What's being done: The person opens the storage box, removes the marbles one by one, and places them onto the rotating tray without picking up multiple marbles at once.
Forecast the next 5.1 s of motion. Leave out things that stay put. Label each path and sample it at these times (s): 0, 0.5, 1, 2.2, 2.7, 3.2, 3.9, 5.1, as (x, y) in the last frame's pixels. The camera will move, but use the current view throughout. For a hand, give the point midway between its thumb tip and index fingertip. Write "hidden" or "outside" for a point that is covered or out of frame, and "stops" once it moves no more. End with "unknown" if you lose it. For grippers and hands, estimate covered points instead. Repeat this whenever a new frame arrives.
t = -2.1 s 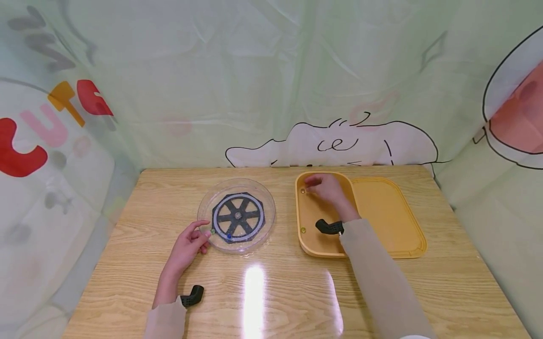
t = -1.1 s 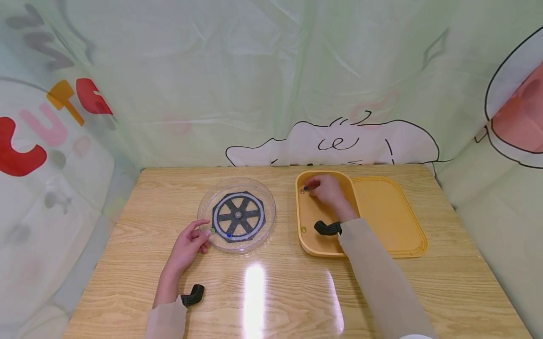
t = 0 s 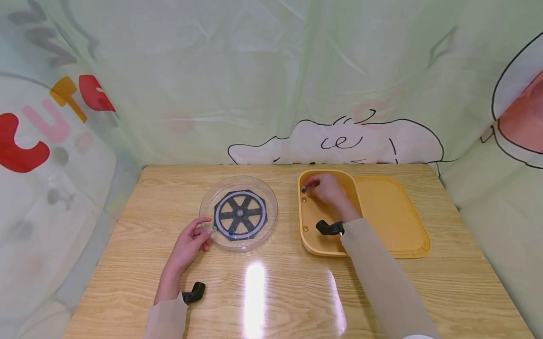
clear pale-blue marble: (307, 187) (306, 183) (307, 181) (274, 199) (258, 207) (247, 215) (245, 219) (232, 238)
right hand: (319, 189) (319, 185) (319, 183) (285, 200) (270, 211) (260, 219) (259, 220) (283, 195)

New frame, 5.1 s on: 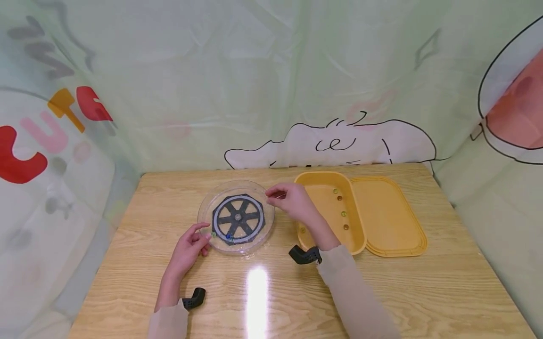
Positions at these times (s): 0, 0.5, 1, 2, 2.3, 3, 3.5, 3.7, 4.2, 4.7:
dark blue marble: (300, 195) (300, 195) (300, 195) (300, 196) (300, 194) (300, 193) (301, 188) (302, 184) (302, 177) (294, 179)
right hand: (279, 198) (303, 184) (314, 182) (311, 191) (312, 194) (312, 195) (313, 189) (313, 185) (313, 179) (305, 180)

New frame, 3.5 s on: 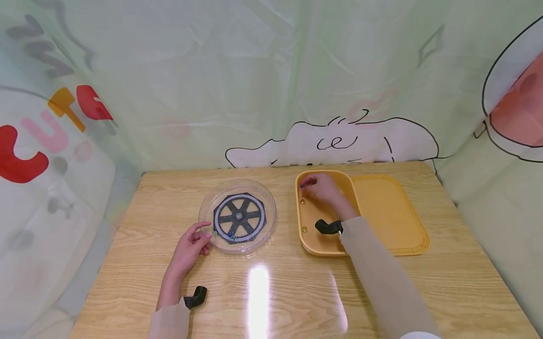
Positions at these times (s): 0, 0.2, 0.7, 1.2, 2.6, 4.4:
dark blue marble: (302, 186) (303, 183) (303, 176) (295, 178) (261, 201) (240, 221)
right hand: (314, 188) (314, 184) (314, 177) (307, 179) (272, 202) (252, 221)

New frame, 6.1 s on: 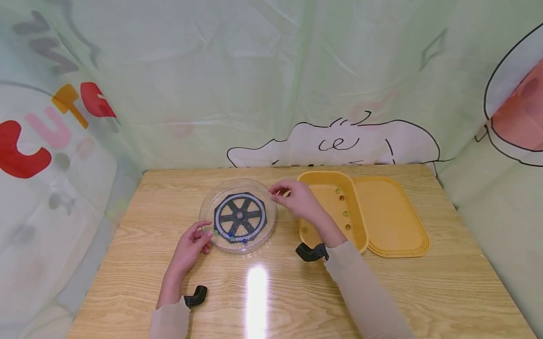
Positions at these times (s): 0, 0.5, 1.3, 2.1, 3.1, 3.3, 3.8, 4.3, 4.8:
clear amber-tinted marble: (303, 202) (303, 202) (303, 202) (302, 202) (302, 203) (302, 201) (303, 197) (304, 192) (299, 189)
right hand: (283, 195) (302, 184) (316, 189) (313, 202) (312, 204) (312, 203) (314, 198) (316, 192) (311, 191)

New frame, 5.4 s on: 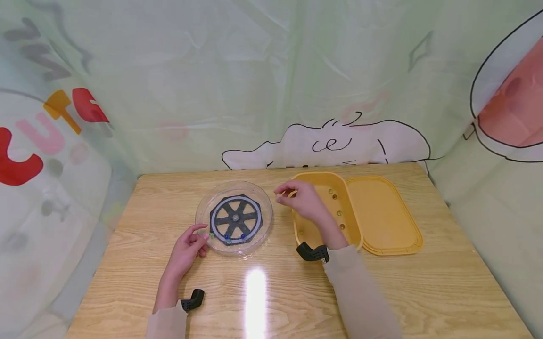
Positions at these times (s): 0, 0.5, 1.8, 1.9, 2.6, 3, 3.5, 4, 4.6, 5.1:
clear amber-tinted marble: (277, 195) (266, 202) (243, 221) (243, 222) (246, 231) stops
right hand: (289, 196) (277, 203) (255, 221) (255, 221) (257, 218) (267, 209) (293, 197) (310, 199) (314, 221) (315, 232)

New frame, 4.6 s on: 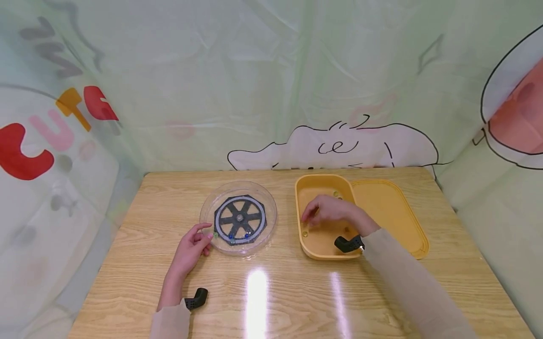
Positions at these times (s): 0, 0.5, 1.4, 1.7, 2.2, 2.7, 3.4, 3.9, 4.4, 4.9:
yellow glass marble: (305, 234) (305, 234) (306, 231) (307, 228) (310, 222) (309, 216) (294, 207) (272, 208) (255, 212) (250, 217)
right hand: (319, 224) (319, 234) (319, 232) (320, 230) (324, 224) (322, 218) (305, 209) (283, 210) (267, 214) (262, 218)

